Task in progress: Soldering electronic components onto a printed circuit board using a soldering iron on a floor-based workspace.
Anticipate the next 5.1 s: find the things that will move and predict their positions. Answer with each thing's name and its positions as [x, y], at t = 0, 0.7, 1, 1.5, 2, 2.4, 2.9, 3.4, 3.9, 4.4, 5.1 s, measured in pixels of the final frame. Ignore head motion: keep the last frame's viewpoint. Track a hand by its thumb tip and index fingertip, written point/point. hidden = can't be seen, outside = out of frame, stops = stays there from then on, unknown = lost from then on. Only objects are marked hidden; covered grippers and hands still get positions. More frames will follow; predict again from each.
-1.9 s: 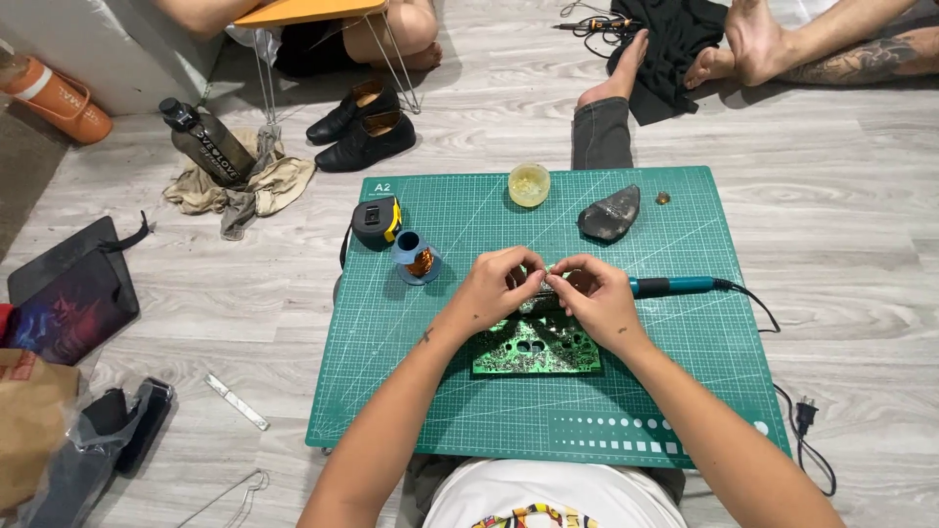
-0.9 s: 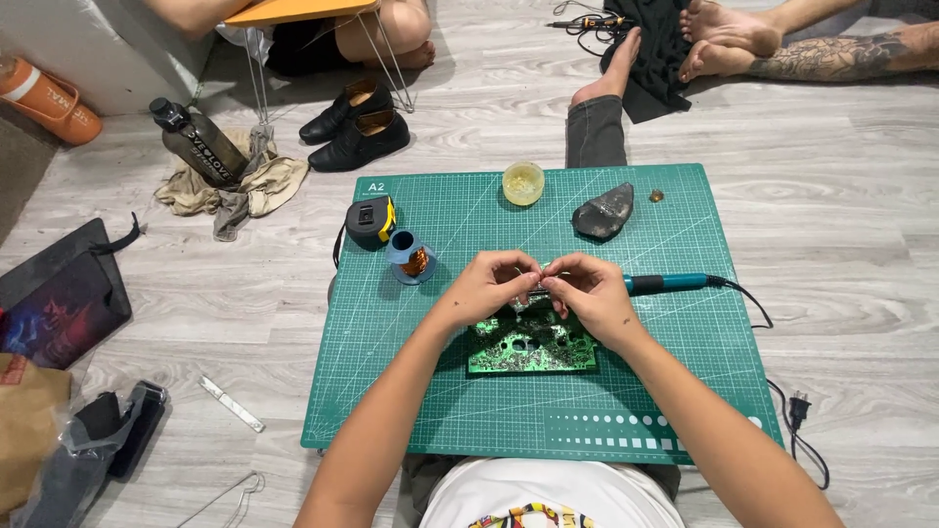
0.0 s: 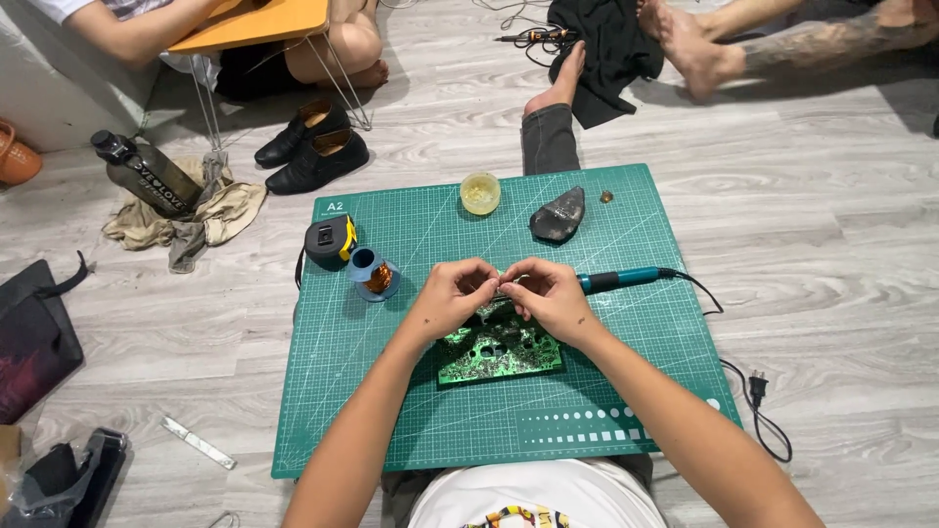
left hand: [494, 286]/[498, 286] [497, 284]/[500, 282] [498, 285]/[499, 283] [499, 284]/[500, 284] [500, 286]/[501, 283] [499, 283]/[500, 283] [495, 281]/[499, 282] [497, 282]/[497, 285] [495, 269]/[492, 266] [498, 274]/[500, 270] [499, 274]/[498, 270]

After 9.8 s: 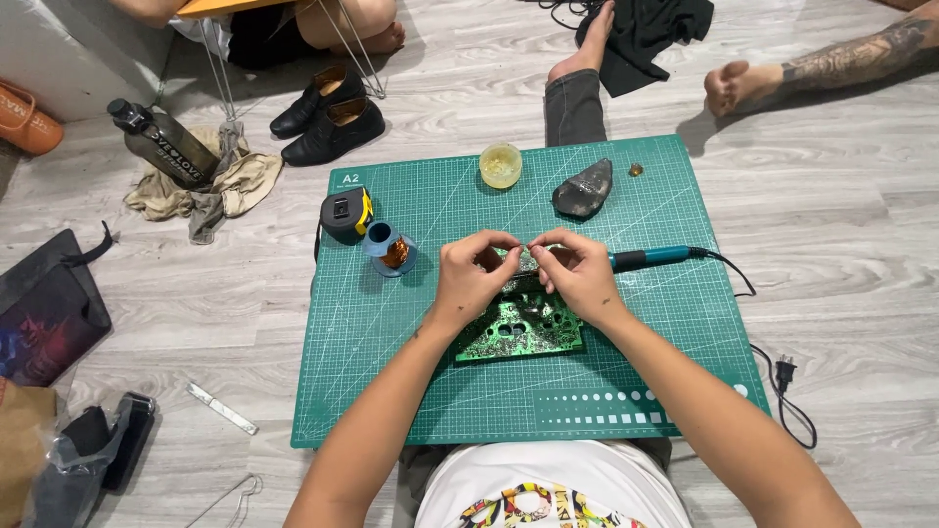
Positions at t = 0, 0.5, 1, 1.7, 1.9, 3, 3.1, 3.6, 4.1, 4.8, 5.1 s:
small twisted piece of wire: [525, 246] [527, 245] [530, 249] [537, 240] [533, 244] [555, 210] [550, 206] [519, 208] [497, 227] stops
left hand: [516, 248]/[519, 246] [514, 249]/[518, 243] [520, 255]/[521, 248] [518, 252]/[520, 241] [521, 255]/[522, 245] [504, 247]/[514, 240] [503, 247]/[513, 240] [492, 235]/[503, 234] [454, 217]/[465, 215] [291, 334]/[319, 288] [368, 335]/[371, 318]
right hand: [537, 248]/[531, 245] [540, 244]/[532, 243] [539, 252]/[536, 249] [551, 243]/[542, 239] [543, 244]/[537, 242] [565, 209]/[565, 217] [564, 202]/[562, 211] [525, 202]/[530, 204] [535, 211]/[533, 206] [723, 290]/[698, 261] [652, 297]/[648, 251]

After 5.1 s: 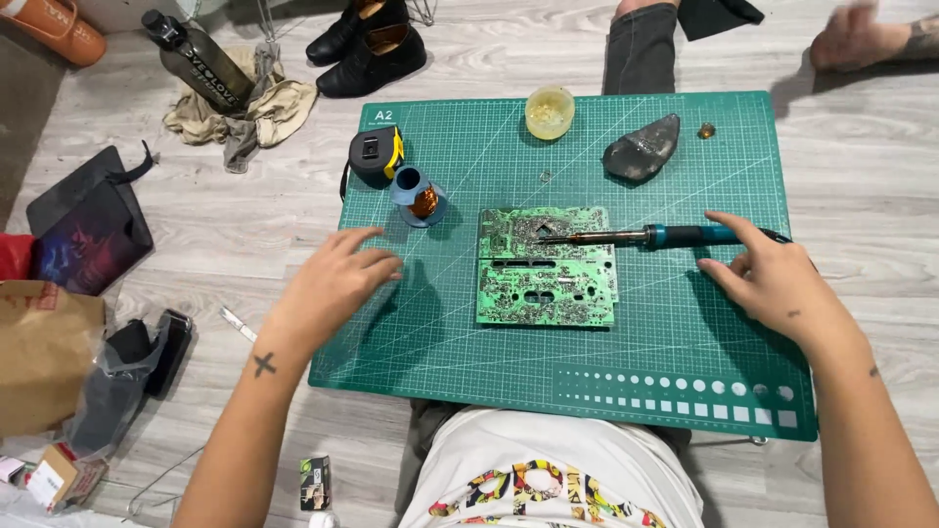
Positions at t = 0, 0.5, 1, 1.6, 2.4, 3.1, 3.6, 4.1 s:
teal-handled soldering iron: [676, 236] [685, 219] [687, 161] [683, 195] [678, 192] stops
left hand: [394, 280]/[397, 263] [484, 242]/[482, 239] [529, 236]/[528, 230] [533, 237]/[531, 231] [527, 243]/[524, 240] stops
right hand: [709, 268]/[713, 215] [707, 232]/[704, 211] [720, 132]/[768, 120] [682, 177]/[665, 180] [654, 190]/[657, 191] [649, 196]/[649, 200] stops

